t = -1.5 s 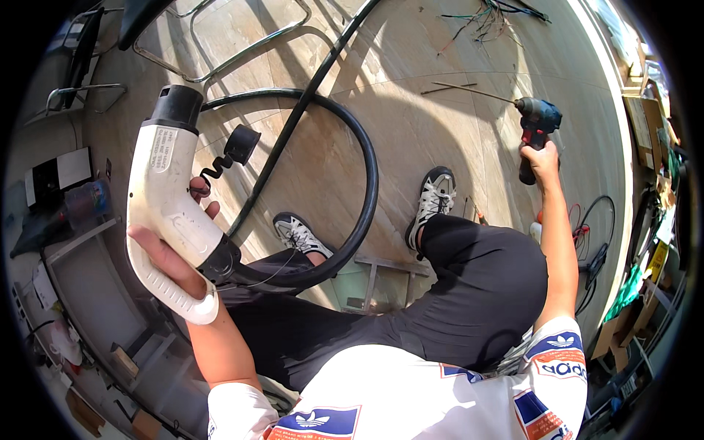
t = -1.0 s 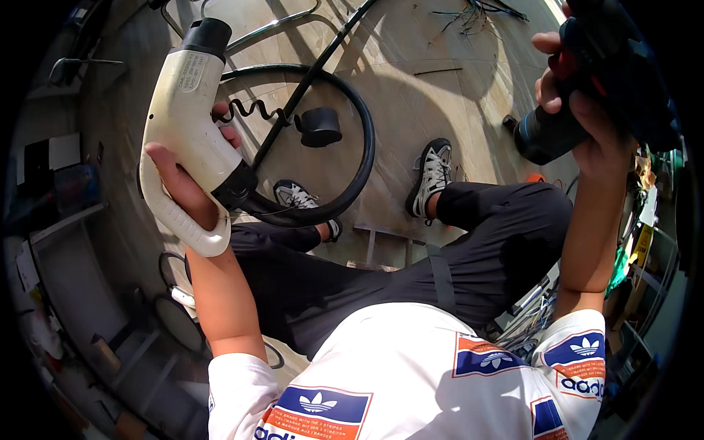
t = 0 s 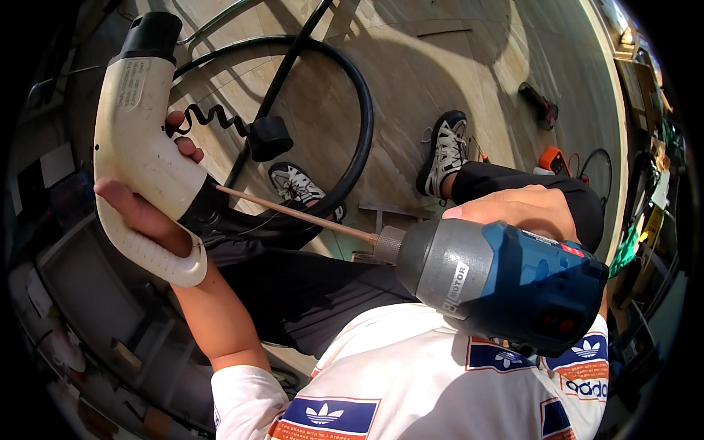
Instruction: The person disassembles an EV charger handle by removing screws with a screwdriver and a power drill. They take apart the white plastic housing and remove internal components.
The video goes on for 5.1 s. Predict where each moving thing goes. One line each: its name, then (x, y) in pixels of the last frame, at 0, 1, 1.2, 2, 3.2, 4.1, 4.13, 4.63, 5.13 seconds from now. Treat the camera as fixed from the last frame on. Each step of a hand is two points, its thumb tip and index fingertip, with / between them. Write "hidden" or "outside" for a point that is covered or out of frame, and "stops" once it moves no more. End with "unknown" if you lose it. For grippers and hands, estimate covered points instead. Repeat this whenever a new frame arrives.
white EV charger handle with black cable: (137, 154) (138, 170) (140, 181) (142, 187) (155, 160) (153, 163) (154, 161) (156, 174) (155, 175)
blue cordless drill with long bit: (500, 280) (495, 274) (499, 270) (491, 256) (487, 307) (471, 298) (471, 298) (461, 331) (446, 349)
left hand: (89, 192)/(143, 105) (93, 198)/(154, 112) (95, 207)/(151, 119) (102, 209)/(152, 129) (110, 195)/(163, 108) (110, 197)/(160, 112) (110, 196)/(162, 111) (120, 211)/(163, 122) (125, 218)/(160, 124)
right hand: (474, 282)/(452, 231) (475, 337)/(466, 255) (469, 326)/(460, 264) (445, 316)/(441, 292) (459, 324)/(450, 278) (446, 335)/(431, 274) (446, 336)/(431, 274) (447, 331)/(431, 285) (445, 345)/(424, 290)

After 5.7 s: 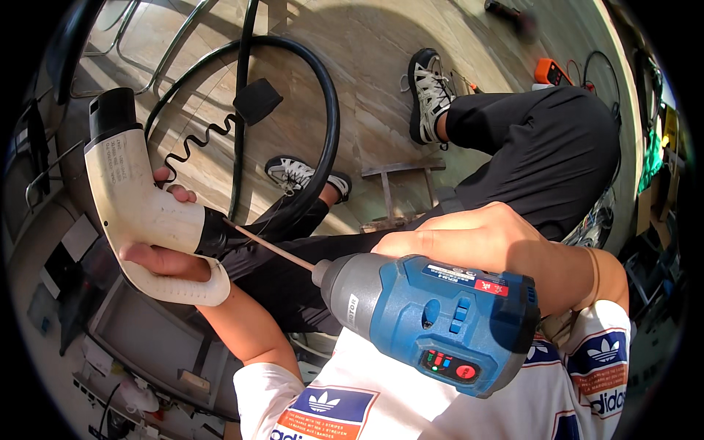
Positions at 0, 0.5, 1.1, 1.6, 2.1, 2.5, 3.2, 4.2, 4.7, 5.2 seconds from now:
white EV charger handle with black cable: (137, 216) (140, 212) (135, 192) (125, 232) (120, 222) (119, 219) (128, 195) (135, 31) hidden outside
blue cordless drill with long bit: (431, 316) (433, 294) (443, 251) outside outside (482, 5) (449, 22) hidden hidden hidden
left hand: (122, 260)/(134, 175) (124, 252)/(136, 172) (105, 224)/(135, 149) (113, 292)/(117, 186) (106, 270)/(127, 182) (104, 261)/(127, 181) (88, 227)/(123, 163) (98, 88)/(109, 39) outside outside
right hand: (430, 316)/(378, 254) (427, 308)/(380, 236) (442, 297)/(407, 229) (555, 9)/outside (511, 1)/outside (479, 18)/(478, 23) (451, 39)/(461, 42) (268, 100)/(275, 76) (305, 40)/(314, 29) (293, 48)/(294, 30)

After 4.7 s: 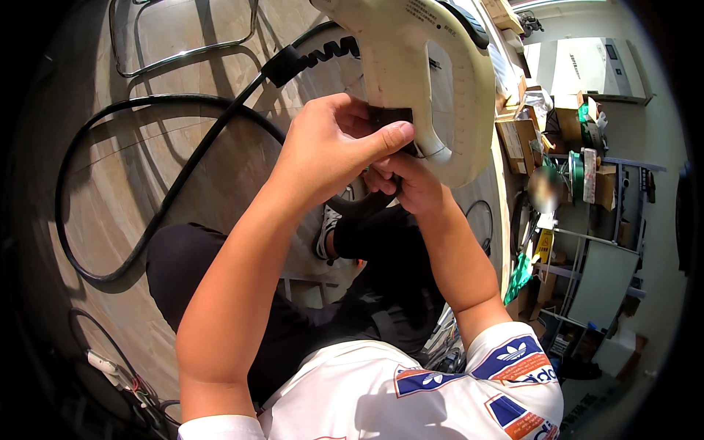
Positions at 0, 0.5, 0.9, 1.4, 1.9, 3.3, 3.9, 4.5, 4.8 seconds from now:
white EV charger handle with black cable: (398, 53) (393, 63) (373, 65) (293, 87) (299, 135) (247, 128) (181, 148) (186, 158) (182, 157)
left hand: (411, 131)/(391, 123) (415, 134)/(391, 126) (395, 138)/(382, 120) (299, 105)/(324, 93) (317, 151)/(328, 133) (285, 109)/(285, 102) (185, 140)/(198, 152) (189, 155)/(194, 169) (186, 157)/(192, 169)
right hand: (375, 157)/(379, 153) (363, 156)/(361, 145) (358, 164)/(355, 151) (367, 182)/(332, 147) (351, 124)/(295, 107) (286, 88)/(255, 113) (448, 164)/(447, 161) (346, 245)/(356, 246) (367, 238)/(374, 237)

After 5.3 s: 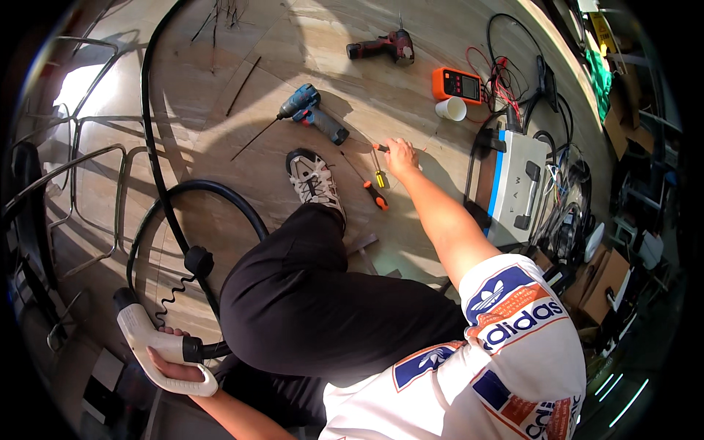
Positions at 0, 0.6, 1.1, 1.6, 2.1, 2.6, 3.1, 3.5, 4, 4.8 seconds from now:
white EV charger handle with black cable: (147, 342) (153, 357) (148, 381) (146, 370) (147, 368) stops
orange and dark gray screwdriver: (384, 148) (376, 58) outside (157, 401) (164, 395) (170, 398) (179, 384) (176, 390) (178, 382) (407, 145)
left hand: (147, 347)/(160, 330) (142, 365)/(151, 338) (146, 397)/(152, 360) (142, 391)/(145, 349) (139, 389)/(145, 350) (138, 376)/(144, 343) (139, 380)/(145, 349) (139, 376)/(146, 346) (141, 370)/(150, 344) (143, 370)/(154, 348)
right hand: (388, 154)/(388, 145) (386, 61)/(385, 37) (186, 382)/(168, 400) (195, 351)/(176, 361) (192, 378)/(176, 372) (197, 375)/(189, 373) (204, 369)/(199, 367) (198, 373)/(195, 370) (189, 375)/(188, 361) (403, 146)/(411, 147)

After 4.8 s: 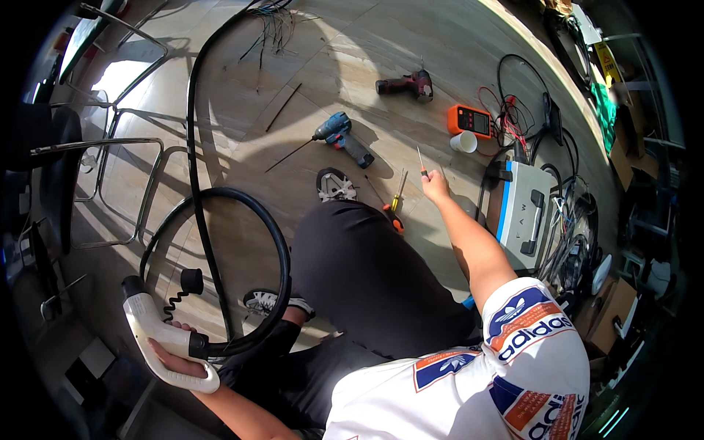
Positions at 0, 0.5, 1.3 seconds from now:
orange and dark gray screwdriver: (426, 174) (424, 179) (427, 194)
small yellow screwdriver: (395, 202) (395, 202) (399, 106)
right hand: (422, 176)/(429, 177) (417, 182)/(425, 184) (394, 110)/(390, 101)

